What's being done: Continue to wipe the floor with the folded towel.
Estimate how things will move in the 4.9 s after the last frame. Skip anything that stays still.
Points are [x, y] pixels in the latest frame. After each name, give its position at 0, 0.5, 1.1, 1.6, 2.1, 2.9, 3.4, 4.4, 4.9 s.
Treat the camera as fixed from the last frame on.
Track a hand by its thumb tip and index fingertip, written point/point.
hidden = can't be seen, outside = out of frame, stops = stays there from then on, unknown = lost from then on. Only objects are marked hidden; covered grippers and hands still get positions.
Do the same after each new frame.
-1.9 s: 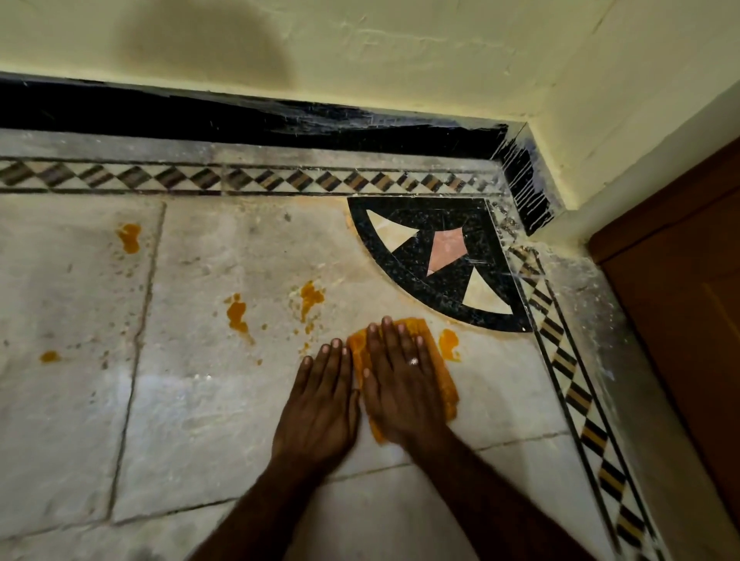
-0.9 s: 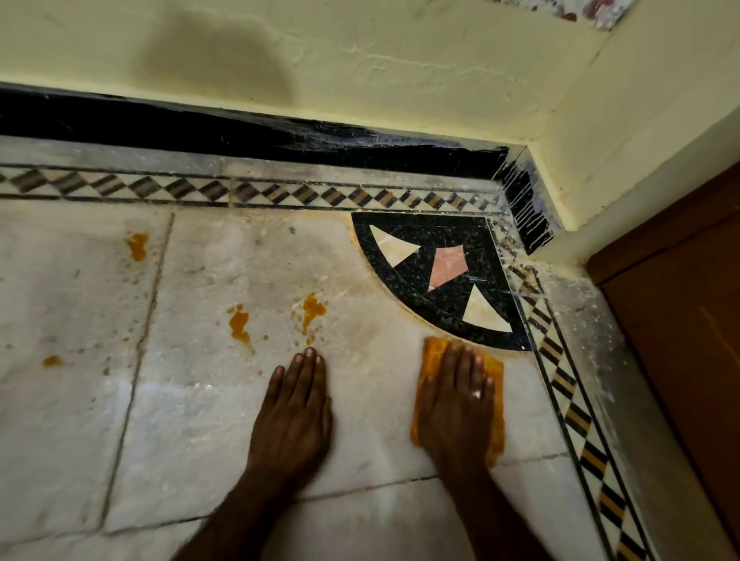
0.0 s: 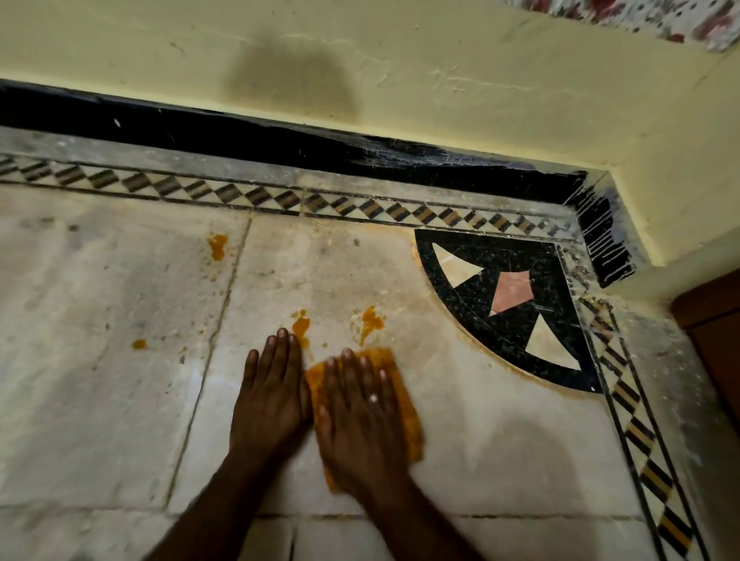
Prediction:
orange patterned towel: [365, 416] [437, 393] [456, 342] [349, 318] [331, 401] [376, 383] [312, 305] [231, 293] [177, 377]
left hand: [302, 375]/[286, 342] [301, 373]/[285, 339] [297, 376]/[281, 341] [293, 372]/[279, 338] [244, 369]/[230, 336] [243, 369]/[233, 336] [239, 361]/[233, 341] [171, 372]/[157, 343] [93, 365]/[78, 348]
right hand: [326, 406]/[337, 364] [409, 375]/[431, 344] [427, 323]/[444, 295] [316, 313]/[319, 276] [292, 398]/[298, 359] [353, 368]/[378, 342] [279, 306]/[282, 269] [197, 296]/[198, 264] [128, 386]/[134, 346]

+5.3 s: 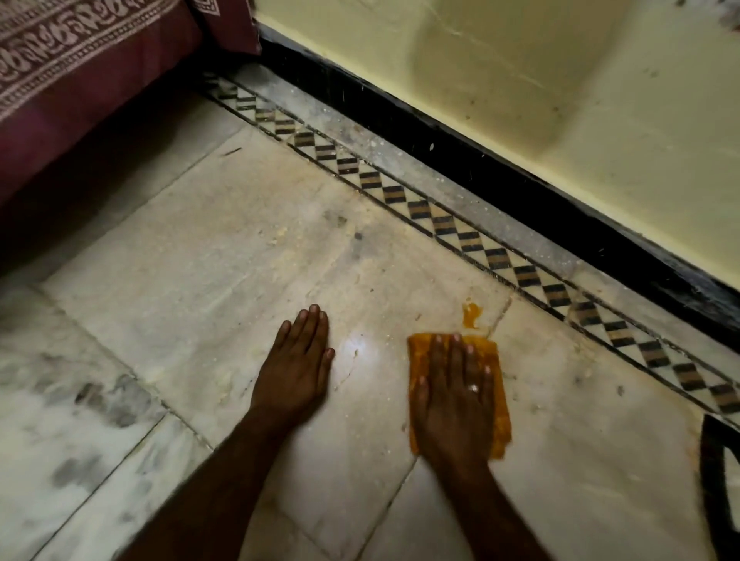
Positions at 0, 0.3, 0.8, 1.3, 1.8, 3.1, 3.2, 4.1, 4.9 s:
orange patterned towel: [458, 397] [373, 385] [398, 376] [420, 282] [520, 429] [643, 449] [660, 494] [484, 501] [539, 505]
left hand: [326, 349]/[317, 314] [317, 346]/[305, 314] [317, 348]/[308, 315] [314, 347]/[301, 314] [316, 348]/[302, 316] [316, 346]/[300, 318] [317, 347]/[299, 319] [466, 473]/[437, 458] [514, 498]/[492, 446]
right hand: [425, 378]/[447, 345] [336, 381]/[345, 337] [358, 372]/[374, 331] [388, 265]/[402, 235] [502, 398]/[524, 375] [613, 416]/[668, 396] [632, 459]/[685, 444] [538, 513]/[544, 481] [620, 508]/[632, 503]

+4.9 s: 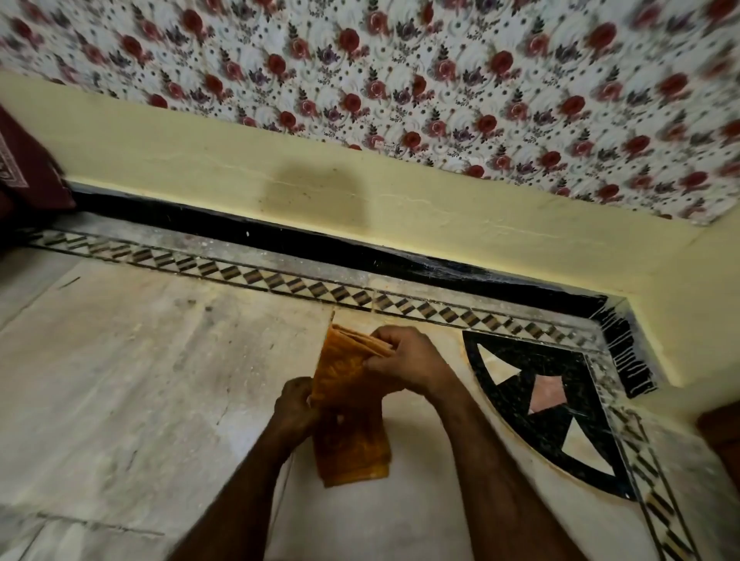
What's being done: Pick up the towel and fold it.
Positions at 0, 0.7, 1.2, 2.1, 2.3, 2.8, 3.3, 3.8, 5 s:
orange patterned towel: [350, 399] [373, 366] [362, 334] [389, 281] [393, 282] [376, 279] [395, 266] [365, 262] [365, 268]
left hand: [346, 411]/[334, 396] [364, 352]/[367, 319] [337, 312]/[333, 299] [363, 262]/[358, 234] [375, 236]/[361, 229] [350, 198]/[332, 186] [342, 216]/[379, 225] [317, 221]/[371, 235] [299, 209]/[368, 223]
right hand: [366, 364]/[364, 355] [416, 300]/[387, 330] [389, 320]/[387, 290] [417, 268]/[423, 249] [425, 250]/[429, 241] [395, 259]/[410, 233] [409, 241]/[431, 212] [356, 312]/[346, 249] [391, 246]/[369, 222]

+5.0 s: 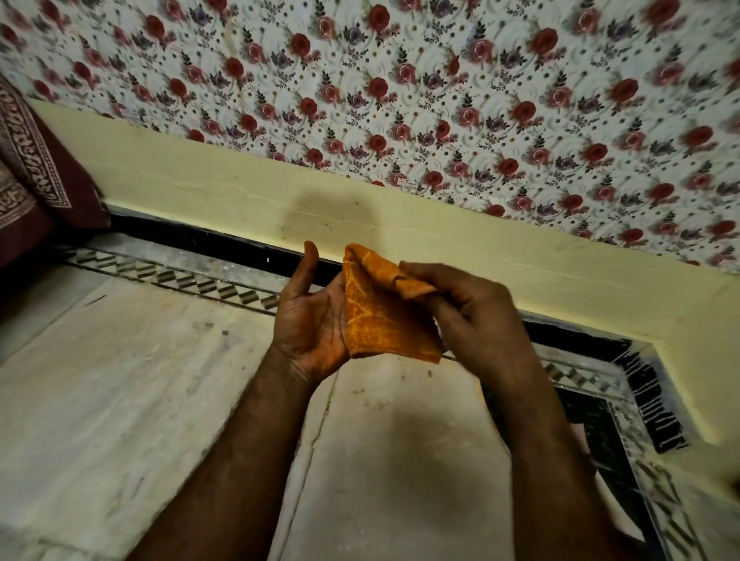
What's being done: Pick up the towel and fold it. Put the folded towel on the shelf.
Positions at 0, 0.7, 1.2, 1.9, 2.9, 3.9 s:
orange patterned towel: [388, 308] [395, 300] [373, 306] [360, 117] hidden hidden
left hand: [327, 248]/[392, 262] [384, 302]/[386, 258] [364, 316]/[358, 258] [334, 134]/[334, 71] unknown
right hand: [416, 289]/[396, 265] [432, 274]/[427, 275] [389, 332]/[400, 267] [379, 162]/[397, 81] unknown

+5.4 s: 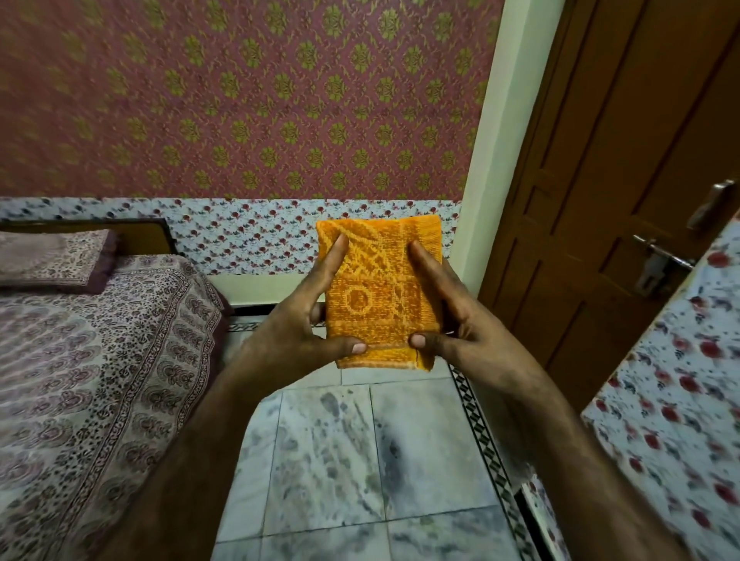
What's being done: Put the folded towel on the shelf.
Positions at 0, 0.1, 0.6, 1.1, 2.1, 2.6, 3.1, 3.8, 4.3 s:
orange patterned towel: [380, 291] [373, 312] [340, 414] [498, 505] outside outside outside outside outside
left hand: [367, 348]/[343, 235] [359, 372]/[333, 252] [315, 503]/[291, 333] outside/[451, 389] outside outside outside outside outside
right hand: [412, 338]/[413, 243] [409, 361]/[408, 262] [391, 476]/[396, 354] outside/[577, 431] outside outside outside outside outside

